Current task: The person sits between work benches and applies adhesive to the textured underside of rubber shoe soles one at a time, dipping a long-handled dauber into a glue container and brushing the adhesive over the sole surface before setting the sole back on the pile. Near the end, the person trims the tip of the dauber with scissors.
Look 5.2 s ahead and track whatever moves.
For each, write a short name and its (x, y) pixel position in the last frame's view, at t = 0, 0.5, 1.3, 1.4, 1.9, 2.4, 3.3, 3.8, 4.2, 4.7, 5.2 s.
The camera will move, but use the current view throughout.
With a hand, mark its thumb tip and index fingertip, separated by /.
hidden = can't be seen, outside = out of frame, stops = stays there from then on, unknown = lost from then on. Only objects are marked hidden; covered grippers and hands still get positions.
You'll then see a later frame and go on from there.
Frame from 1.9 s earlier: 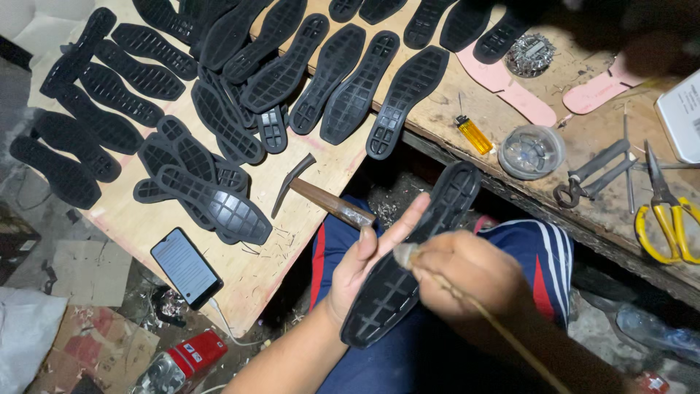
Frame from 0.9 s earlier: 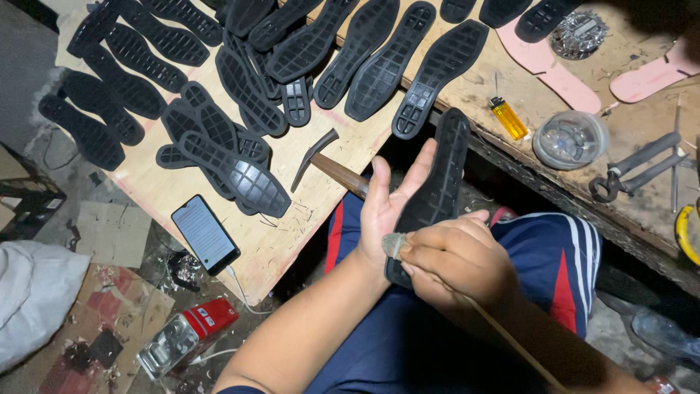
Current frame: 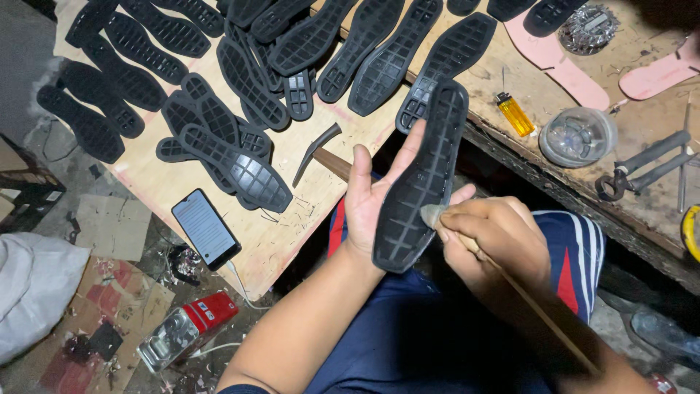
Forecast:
black rubber shoe sole: (422, 181) (426, 193) (416, 243) (408, 245) (399, 261) (400, 267) (374, 254) (388, 242) (404, 211) (418, 172) (421, 172)
long-handled wooden glue dauber: (501, 276) (460, 333) (573, 217) (534, 268) (540, 246) (522, 243) (531, 279) (518, 291) (488, 327) (485, 319) (502, 309)
left hand: (353, 146)/(428, 119) (354, 151)/(436, 130) (384, 238)/(446, 184) (374, 241)/(442, 178) (366, 255)/(435, 198) (376, 272)/(446, 203) (342, 240)/(419, 195) (355, 233)/(424, 178) (372, 200)/(430, 161) (373, 173)/(427, 121) (383, 170)/(429, 123)
right hand: (442, 243)/(450, 232) (407, 279)/(397, 268) (495, 182)/(501, 176) (474, 223)/(474, 215) (464, 206)/(473, 201) (473, 205)/(481, 196) (462, 245)/(465, 234) (444, 257)/(448, 244) (419, 299)/(416, 285) (417, 288)/(415, 280) (427, 275)/(432, 266)

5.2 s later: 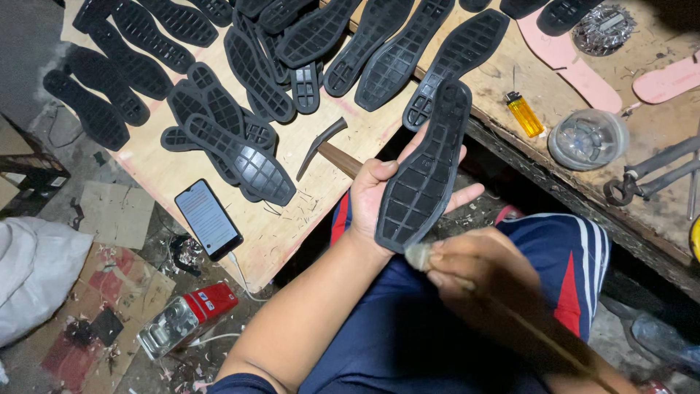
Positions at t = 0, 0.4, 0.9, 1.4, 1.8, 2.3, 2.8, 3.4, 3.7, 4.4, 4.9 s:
black rubber shoe sole: (427, 170) (450, 187) (432, 209) (326, 201) (325, 207) (306, 198) outside outside outside hidden hidden
black rubber shoe sole: (241, 160) (241, 160) (241, 160) (241, 160) (241, 160) (241, 160) (241, 160) (241, 160) (241, 160) (237, 161) (223, 158)
long-handled wooden glue dauber: (503, 311) (493, 286) (506, 290) (569, 235) (543, 229) (531, 230) (524, 229) (522, 229) (524, 229) (519, 230) (673, 217)
left hand: (388, 166)/(436, 120) (418, 176)/(461, 149) (405, 192)/(454, 162) (285, 194)/(322, 179) (305, 260)/(310, 232) (290, 241)/(285, 211) outside outside outside (292, 186)/(253, 166) (237, 155)/(207, 139)
right hand: (428, 274)/(434, 265) (428, 248)/(432, 238) (437, 240)/(438, 232) (515, 221)/(508, 212) (490, 224)/(485, 213) (481, 225)/(478, 214) (476, 224)/(472, 214) (475, 222)/(471, 212) (476, 221)/(472, 211) (476, 227)/(476, 217) (599, 182)/(613, 170)

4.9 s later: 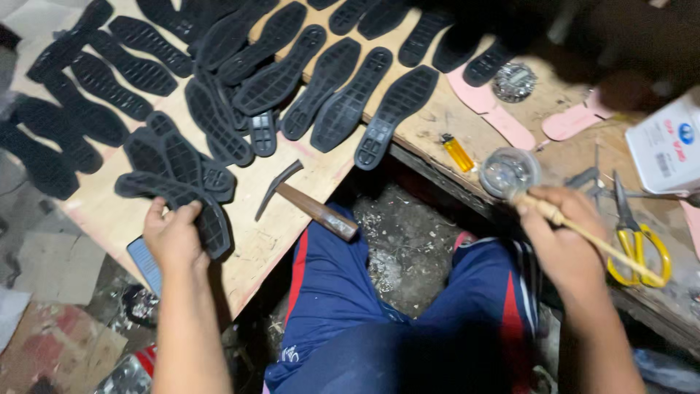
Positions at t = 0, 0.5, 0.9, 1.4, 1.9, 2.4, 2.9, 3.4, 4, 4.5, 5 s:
black rubber shoe sole: (180, 202) (270, 248) (372, 281) (404, 296) (376, 286) (358, 288) (367, 286) (368, 280) (371, 280) (366, 263) (371, 264)
long-handled wooden glue dauber: (585, 235) (526, 165) (561, 243) (490, 266) (534, 275) (496, 302) (513, 237) (513, 270) (492, 283) (456, 294) (464, 290)
left hand: (196, 198)/(166, 183) (237, 242)/(266, 192) (344, 283)/(380, 217) (376, 320)/(403, 229) (351, 296)/(383, 218) (328, 277)/(383, 219) (337, 271)/(389, 217) (330, 278)/(393, 220) (349, 263)/(388, 221) (342, 250)/(374, 197) (346, 251)/(389, 205)
right hand: (525, 208)/(535, 197) (505, 170)/(510, 156) (481, 229)/(490, 211) (436, 240)/(449, 229) (457, 234)/(466, 223) (434, 267)/(430, 259) (491, 233)/(474, 217) (451, 266)/(459, 250) (429, 287)/(436, 260) (408, 289)/(419, 279) (426, 277)/(421, 256)

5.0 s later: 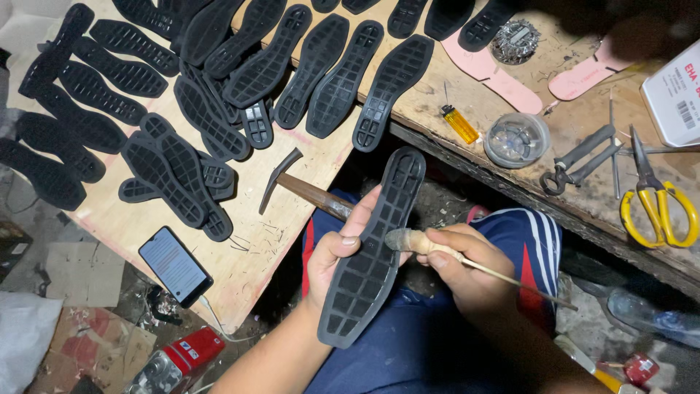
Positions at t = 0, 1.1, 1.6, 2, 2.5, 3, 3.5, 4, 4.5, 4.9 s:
black rubber shoe sole: (373, 250) (276, 200) (279, 193) stops
long-handled wooden glue dauber: (476, 266) (471, 230) (410, 244) (455, 218) (515, 203) (563, 215) (570, 214) (575, 221) (582, 218) (576, 207)
yellow-handled scissors: (651, 190) (651, 190) (651, 190) (646, 192) (652, 237) (571, 293) (595, 283) (599, 286) (617, 282) (614, 269)
left hand: (348, 238)/(390, 186) (261, 191)/(236, 162) (407, 224)/(423, 223) (457, 224)/(468, 207) (529, 214)/(534, 196) (589, 235)/(598, 219) (599, 239)/(610, 221) (599, 251)/(604, 238) (607, 242)/(611, 233) (612, 228)/(617, 217)
right hand: (435, 257)/(429, 235) (455, 233)/(448, 217) (414, 269)/(402, 244) (625, 207)/(652, 193) (631, 266)/(634, 244) (535, 302)/(541, 275) (548, 272)/(556, 281) (559, 274)/(558, 278) (569, 265)/(570, 269) (566, 262)/(570, 271)

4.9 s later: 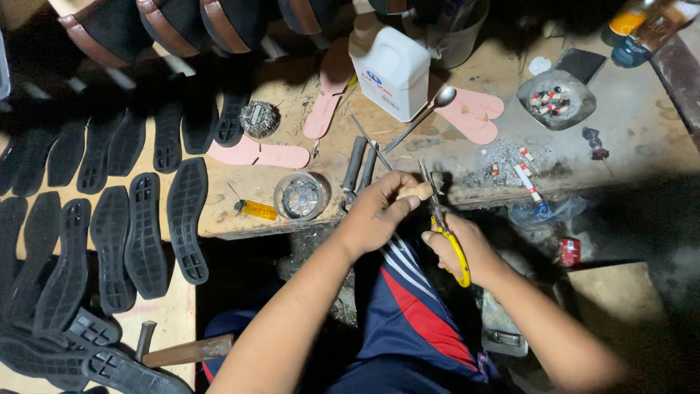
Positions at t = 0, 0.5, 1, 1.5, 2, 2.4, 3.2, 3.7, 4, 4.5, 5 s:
long-handled wooden glue dauber: (388, 201) (390, 201) (380, 189) (382, 186) (347, 207) (325, 275) (331, 309) (342, 299) (383, 189) (383, 195) (383, 195)
yellow-handled scissors: (443, 228) (444, 227) (450, 216) (448, 217) (457, 176) (470, 163) (463, 168) stops
glue-stained grey cloth wad: hidden hidden hidden hidden (420, 163) (420, 163) (420, 163) (420, 163) (420, 163) (420, 163) (417, 180)
left hand: (419, 200)/(419, 188) (421, 197)/(433, 190) (419, 174)/(436, 174) (419, 169)/(425, 160) (363, 199)/(362, 191) (345, 276)/(344, 258) (320, 283)/(331, 269) (306, 291)/(328, 272) (287, 311)/(313, 289) (264, 352)/(276, 335) (296, 343)/(301, 327)
right hand: (427, 235)/(436, 239) (428, 243)/(431, 223) (433, 223)/(444, 230) (432, 230)/(427, 225) (446, 187)/(476, 184) (467, 179)/(495, 170) (369, 303)/(364, 303) (372, 300)/(367, 299) (401, 189)/(409, 184) (446, 165)/(430, 148) (416, 189)/(423, 169)

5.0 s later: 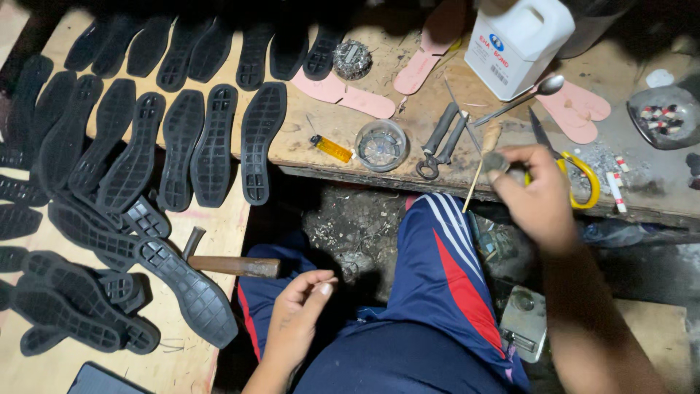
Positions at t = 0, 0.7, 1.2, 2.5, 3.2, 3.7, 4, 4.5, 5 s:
glue-stained grey cloth wad: (495, 163) (364, 255) (373, 252) (397, 223) (414, 199) (518, 149) (600, 170) outside outside
left hand: (329, 287)/(334, 274) (366, 272)/(364, 254) (347, 269)/(334, 253) (375, 264)/(381, 245) (328, 252)/(331, 245) (332, 272)/(336, 259) (326, 276)/(331, 266) (307, 280)/(310, 269) (315, 284)/(318, 271)
right hand: (492, 172)/(504, 155) (381, 274)/(376, 249) (387, 253)/(397, 240) (418, 182)/(416, 170) (432, 218)/(424, 205) (603, 130)/(601, 117) (684, 107)/(689, 98) outside (635, 119)/(643, 116)

